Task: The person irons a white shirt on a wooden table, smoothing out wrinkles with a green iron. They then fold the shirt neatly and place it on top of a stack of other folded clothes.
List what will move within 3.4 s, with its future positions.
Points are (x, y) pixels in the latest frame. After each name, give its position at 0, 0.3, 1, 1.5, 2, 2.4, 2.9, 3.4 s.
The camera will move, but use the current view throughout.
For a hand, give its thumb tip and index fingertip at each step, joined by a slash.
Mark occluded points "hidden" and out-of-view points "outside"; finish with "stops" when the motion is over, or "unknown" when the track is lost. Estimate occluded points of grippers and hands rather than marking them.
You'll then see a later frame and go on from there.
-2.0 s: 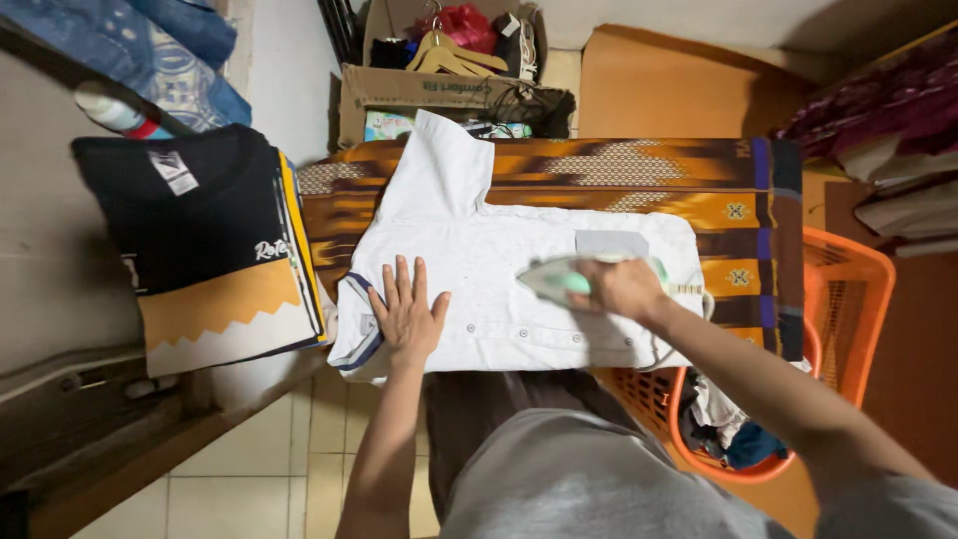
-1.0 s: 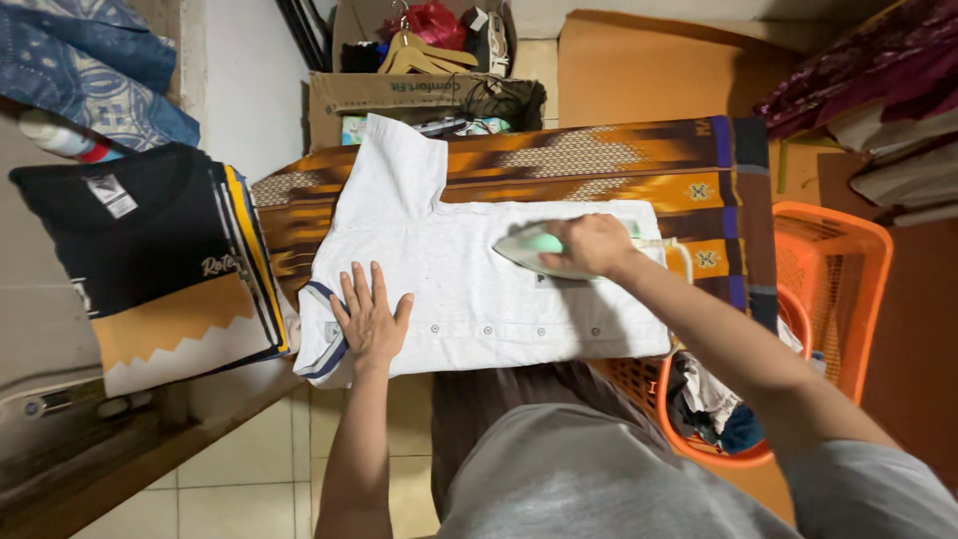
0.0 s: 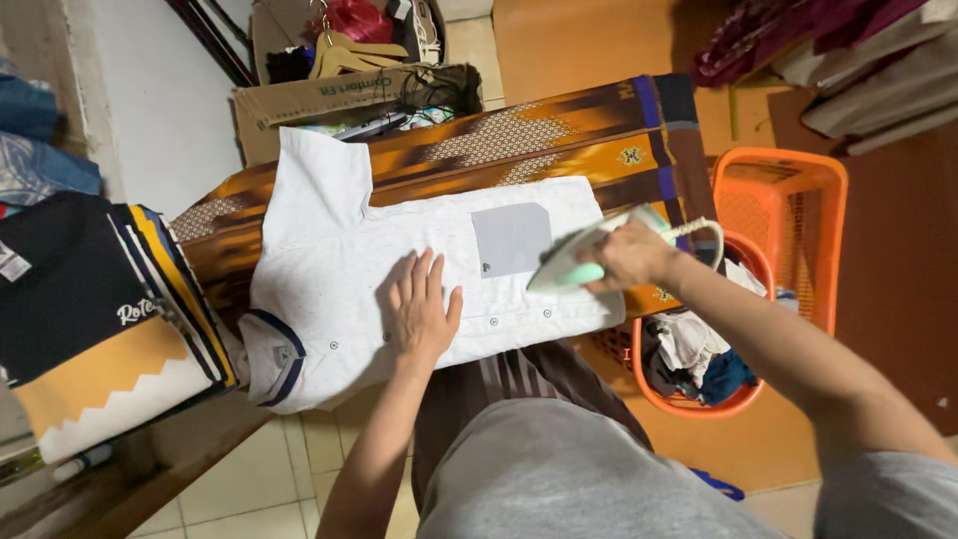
white short-sleeved shirt: (419, 274) (419, 274) (419, 274) (436, 273) (451, 274) (454, 272) (463, 268) (456, 277)
green and white iron: (596, 255) (570, 235) (528, 230) (577, 221) (295, 191) (269, 191) (320, 159) (525, 195)
left hand: (456, 292)/(440, 263) (495, 297)/(491, 275) (473, 303)/(448, 273) (277, 233)/(247, 228) (270, 216)/(271, 232) (273, 226)/(276, 238) (286, 237)/(284, 247) (290, 242)/(284, 250)
right hand: (579, 277)/(576, 251) (545, 234)/(566, 220) (509, 230)/(528, 210) (551, 191)/(580, 175) (291, 185)/(312, 163) (275, 201)/(286, 177) (315, 157)/(339, 139) (520, 189)/(551, 173)

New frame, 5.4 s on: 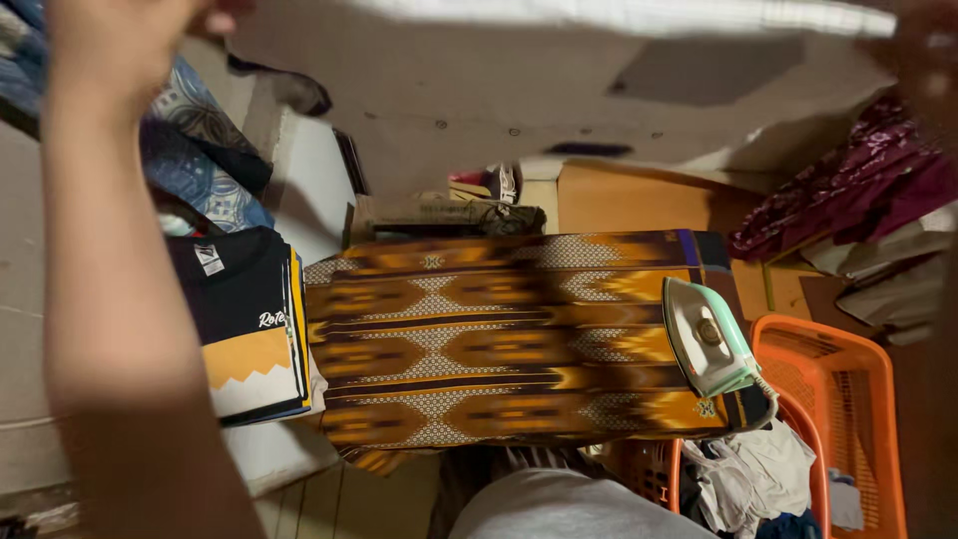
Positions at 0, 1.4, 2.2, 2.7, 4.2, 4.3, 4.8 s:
white short-sleeved shirt: (554, 82) (502, 298) (492, 293) (488, 288) (489, 292) (483, 289) (502, 280)
green and white iron: (708, 338) (695, 305) (450, 417) (419, 384) (493, 397) (525, 359) (479, 314)
right hand: (808, 70)/(817, 56) (695, 291)/(722, 283) (449, 421)/(463, 399) (415, 381)/(436, 368) (491, 379)/(495, 365) (525, 341)/(531, 334) (471, 309)/(479, 295)

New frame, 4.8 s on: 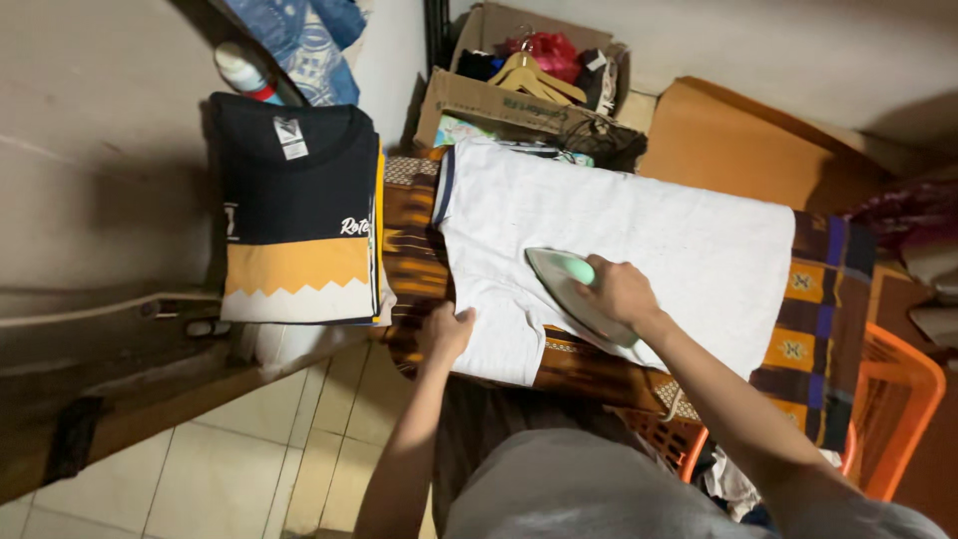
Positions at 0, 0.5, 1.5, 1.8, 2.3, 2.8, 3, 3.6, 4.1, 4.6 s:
white short-sleeved shirt: (606, 258) (604, 260) (591, 268) (586, 274) (601, 271) (583, 268) (582, 269) (577, 264) stops
green and white iron: (584, 295) (579, 314) (686, 324) (707, 338) (521, 248) (640, 249) (701, 263) (681, 317) (590, 301) (756, 316)
left hand: (470, 309)/(451, 308) (459, 336)/(455, 349) (441, 246)/(434, 258) (438, 248)/(432, 259) (440, 244)/(434, 256) (444, 244)/(437, 254) (446, 244)/(439, 255) (448, 243)/(442, 255) (448, 239)/(441, 252) (489, 246)/(471, 232)
right hand: (573, 285)/(583, 270) (555, 315)/(553, 287) (698, 318)/(706, 307) (713, 324)/(717, 303) (516, 238)/(522, 227) (649, 232)/(666, 227) (720, 242)/(741, 240) (684, 321)/(685, 297) (582, 299)/(602, 282) (783, 316)/(788, 299)

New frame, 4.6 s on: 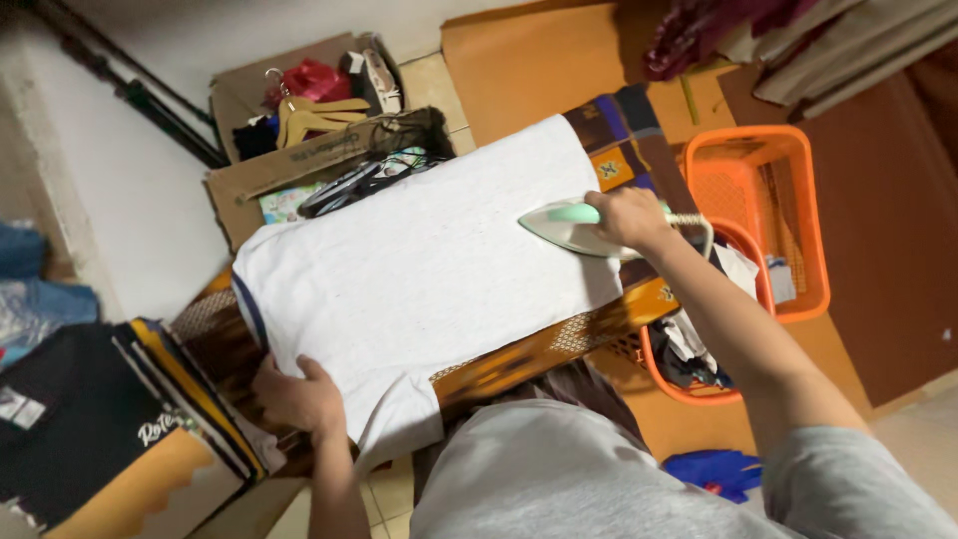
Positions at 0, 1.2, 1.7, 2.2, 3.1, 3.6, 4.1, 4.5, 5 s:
white short-sleeved shirt: (424, 273) (427, 257) (427, 257) (432, 251) (432, 251) (437, 264) (435, 264) (418, 185) (457, 331)
green and white iron: (587, 226) (585, 214) (585, 214) (577, 211) (621, 252) (665, 213) (657, 236) stops
left hand: (304, 351)/(279, 349) (577, 328)/(585, 285) (579, 338)/(587, 289) (580, 344)/(590, 306) (354, 340)/(321, 319) (309, 363)/(311, 377) (260, 336)/(269, 347) (92, 260)/(114, 258) (321, 477)/(322, 470)
right hand: (593, 223)/(588, 205) (598, 277)/(604, 282) (606, 291)/(617, 284) (568, 222)/(573, 192) (608, 239)/(628, 235) (635, 223)/(656, 228) (592, 253)/(580, 256) (667, 126)/(655, 116) (647, 370)/(639, 354)

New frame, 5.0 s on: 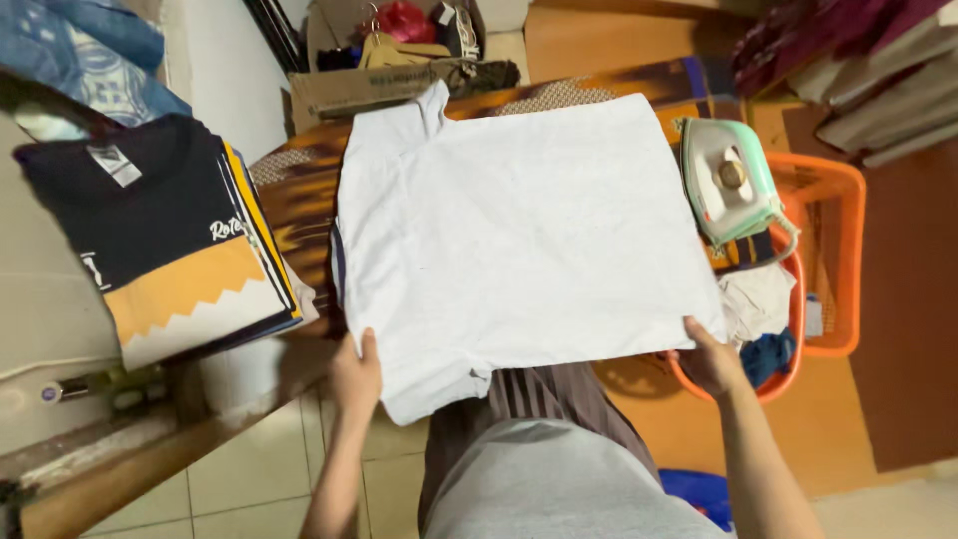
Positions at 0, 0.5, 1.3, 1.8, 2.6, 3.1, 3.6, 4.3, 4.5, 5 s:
white short-sleeved shirt: (516, 240) (506, 230) (498, 224) (507, 221) stops
green and white iron: (729, 181) (729, 181) (688, 233) (405, 233) (372, 208) (483, 176) (525, 212) (586, 201) (612, 139) (641, 201)
left hand: (366, 329)/(364, 329) (363, 329)/(349, 332) (339, 260)/(341, 273) (340, 257)/(344, 268) (343, 256)/(332, 254) (426, 227)/(399, 192) (447, 219)/(422, 182) (452, 217)/(429, 181) stops
right hand: (689, 319)/(681, 307) (710, 294)/(715, 298) (687, 208)/(698, 211) (401, 228)/(413, 210) (361, 208)/(380, 195) (474, 171)/(497, 166) (516, 213)/(537, 206) (580, 198)/(603, 200) (605, 131)/(631, 134) (634, 195)/(659, 196)

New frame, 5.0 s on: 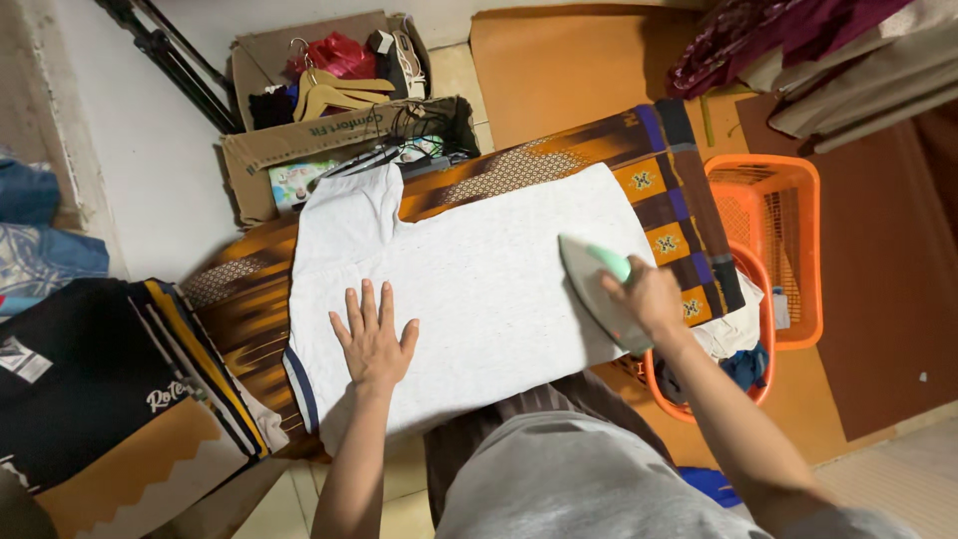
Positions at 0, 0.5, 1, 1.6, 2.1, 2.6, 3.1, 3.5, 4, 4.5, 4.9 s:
white short-sleeved shirt: (464, 296) (464, 296) (475, 310) (494, 307) (497, 300) (504, 310) (503, 306) (504, 303) (472, 312) stops
green and white iron: (606, 290) (629, 229) (628, 245) (338, 269) (364, 273) (366, 278) (346, 286) (338, 245) (625, 135) (686, 191) (692, 187)
left hand: (415, 322)/(385, 285) (383, 309)/(348, 283) (321, 336)/(321, 351) (362, 351)/(366, 365) (357, 352)/(362, 361) (358, 356)/(366, 366) (356, 357)/(365, 372) (357, 359)/(361, 373) (295, 308)/(283, 304) (289, 369)/(268, 365) (361, 457)/(347, 448)
right hand: (598, 277)/(624, 273) (623, 198)/(648, 197) (608, 214)/(642, 229) (329, 287)/(328, 258) (372, 293)/(355, 274) (377, 311)/(359, 291) (348, 316)/(335, 292) (316, 260)/(326, 232) (603, 118)/(622, 93) (702, 212)/(714, 198) (690, 221)/(704, 203)

